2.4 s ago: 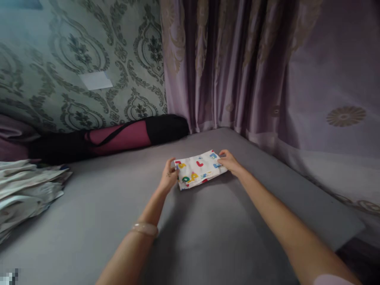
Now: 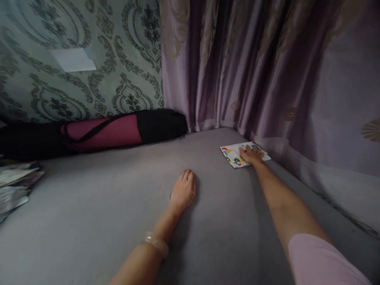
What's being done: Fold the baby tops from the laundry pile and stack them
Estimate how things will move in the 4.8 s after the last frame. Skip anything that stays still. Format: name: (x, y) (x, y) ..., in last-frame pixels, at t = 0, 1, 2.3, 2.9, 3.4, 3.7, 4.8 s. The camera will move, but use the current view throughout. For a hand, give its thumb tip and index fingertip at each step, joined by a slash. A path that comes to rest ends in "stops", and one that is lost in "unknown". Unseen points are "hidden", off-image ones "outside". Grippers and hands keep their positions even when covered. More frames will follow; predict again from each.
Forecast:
folded white garment with colorful print: (245, 154) (218, 197) stops
pale pink long-sleeved baby top: (12, 175) (12, 175) outside outside outside outside (90, 265)
left hand: (194, 181)/(195, 174) (191, 181)/(192, 178) outside outside (38, 161)/(54, 161) (115, 183)/(122, 186) (102, 202)/(109, 198)
right hand: (241, 148)/(247, 146) (206, 158)/(209, 153) (185, 172)/(188, 164) (185, 172)/(188, 164) unknown

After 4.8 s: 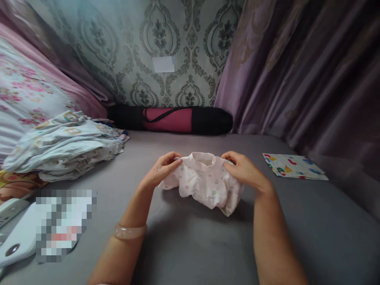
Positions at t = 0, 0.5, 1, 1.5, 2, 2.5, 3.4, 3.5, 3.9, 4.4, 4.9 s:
pale pink long-sleeved baby top: (204, 182) (202, 187) (201, 186) (202, 166) (198, 150) (205, 151) (215, 149) (214, 152) (209, 149) (214, 147) (210, 148)
left hand: (184, 161)/(182, 162) (185, 167)/(186, 170) (185, 169)/(183, 174) (186, 139)/(177, 145) (182, 106)/(177, 112) (193, 108)/(186, 116) (194, 110)/(191, 115) (195, 112)/(192, 116) (193, 111)/(192, 114) (194, 113)/(193, 115) (192, 113)/(190, 117)
right hand: (224, 164)/(219, 161) (215, 168)/(213, 170) (217, 165)/(213, 165) (224, 137)/(222, 143) (228, 115)/(226, 121) (228, 119)/(227, 123) (233, 115)/(229, 121) (232, 114)/(229, 120) (235, 114)/(228, 117) (237, 115)/(231, 114) (237, 115)/(232, 114)

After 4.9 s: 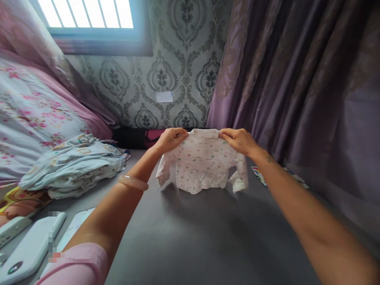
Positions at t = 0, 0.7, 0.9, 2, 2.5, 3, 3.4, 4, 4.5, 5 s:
pale pink long-sleeved baby top: (202, 161) (206, 167) (203, 179) (196, 218) (196, 205) stops
left hand: (188, 135)/(186, 137) (173, 143)/(174, 140) (165, 147)/(169, 141) (183, 175)/(182, 178) (184, 169)/(183, 171) (208, 175)/(211, 176) (215, 179)/(216, 176) (219, 184)/(220, 176) (224, 189)/(220, 176) (224, 191)/(220, 176)
right hand: (220, 136)/(217, 135) (234, 142)/(233, 140) (244, 148)/(239, 144) (207, 178)/(210, 179) (206, 171)/(209, 172) (224, 166)/(223, 179) (245, 199)/(249, 200) (259, 185)/(261, 187) (264, 191)/(264, 191) (235, 182)/(233, 179)

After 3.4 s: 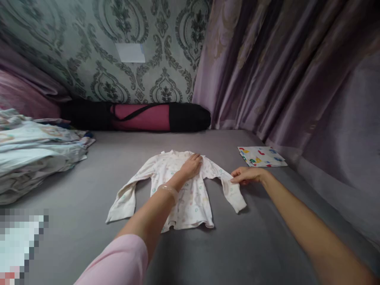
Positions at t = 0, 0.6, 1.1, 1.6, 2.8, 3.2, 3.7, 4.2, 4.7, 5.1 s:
left hand: (201, 163)/(203, 158) (206, 168)/(206, 159) (211, 174)/(206, 159) (210, 174)/(206, 158) (143, 168)/(143, 164) (118, 199)/(113, 201) (101, 184)/(105, 183) (85, 179)/(88, 180) (98, 173)/(93, 175) (94, 170)/(93, 168)
right hand: (232, 183)/(235, 183) (246, 167)/(247, 168) (249, 171)/(249, 171) (222, 165)/(220, 162) (214, 159)/(213, 153) (159, 161)/(155, 157) (155, 163)/(155, 157) (151, 165)/(155, 157) stops

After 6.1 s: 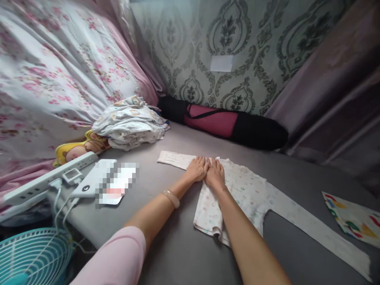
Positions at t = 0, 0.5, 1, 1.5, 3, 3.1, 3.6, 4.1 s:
left hand: (208, 165)/(205, 160) (177, 157)/(174, 151) (169, 155)/(168, 148) (173, 171)/(170, 173) (190, 218)/(193, 224) (191, 218)/(192, 222) (205, 182)/(200, 183) (202, 179)/(200, 179)
right hand: (205, 168)/(208, 159) (204, 165)/(208, 158) (204, 165)/(207, 158) (264, 203)/(257, 202) (295, 283)/(272, 275) (289, 281)/(277, 282) (188, 220)/(190, 215) (192, 211)/(191, 213)

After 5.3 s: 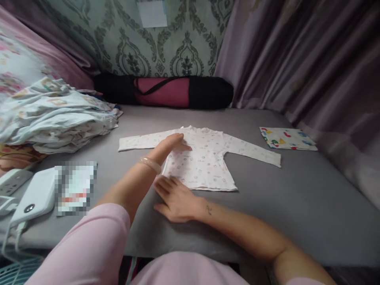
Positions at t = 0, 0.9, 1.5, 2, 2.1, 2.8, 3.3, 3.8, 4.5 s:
left hand: (190, 150)/(183, 144) (227, 153)/(227, 151) (232, 147)/(228, 152) (202, 165)/(201, 155) (196, 170)/(195, 156) (178, 188)/(187, 174) (177, 167)/(183, 162) (193, 151)/(194, 144) (190, 182)/(193, 167)
right hand: (154, 211)/(154, 187) (232, 182)/(233, 188) (236, 188)/(233, 191) (207, 149)/(207, 142) (205, 152)/(205, 143) (213, 191)/(204, 177) (217, 178)/(209, 175) (198, 152)/(197, 142) (197, 189)/(191, 173)

